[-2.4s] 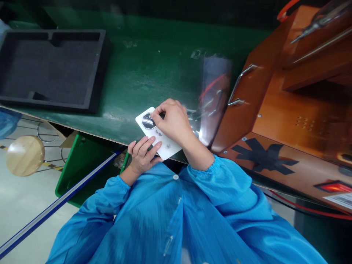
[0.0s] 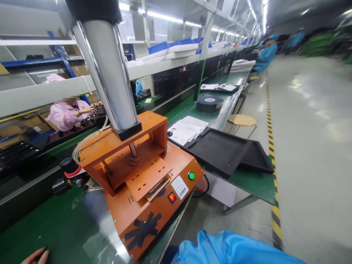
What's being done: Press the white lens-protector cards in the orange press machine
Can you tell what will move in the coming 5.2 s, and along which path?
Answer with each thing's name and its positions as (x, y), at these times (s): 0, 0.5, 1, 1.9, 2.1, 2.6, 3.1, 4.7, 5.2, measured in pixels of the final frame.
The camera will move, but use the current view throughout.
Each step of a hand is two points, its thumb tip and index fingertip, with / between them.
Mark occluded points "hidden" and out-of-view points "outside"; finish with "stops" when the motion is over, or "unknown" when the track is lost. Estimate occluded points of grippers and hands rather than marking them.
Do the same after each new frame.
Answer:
white card with black lens circle: hidden hidden hidden (184, 187) (182, 186) (185, 180) (151, 175) hidden (153, 175)
white card with black lens circle: hidden hidden hidden hidden (160, 170) (161, 167) outside outside outside

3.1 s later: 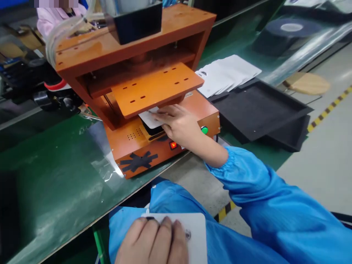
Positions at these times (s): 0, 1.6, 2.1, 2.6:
white card with black lens circle: (179, 236) (168, 210) stops
left hand: (175, 236)/(178, 227) (163, 211)/(162, 219) (165, 212)/(164, 218) (164, 208)/(164, 213)

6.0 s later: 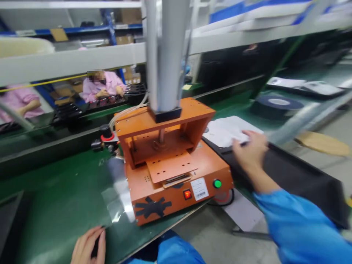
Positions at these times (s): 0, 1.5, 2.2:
clear plastic film strip: hidden outside (124, 255)
right hand: (233, 139)/(241, 132) outside (129, 248)/(122, 238)

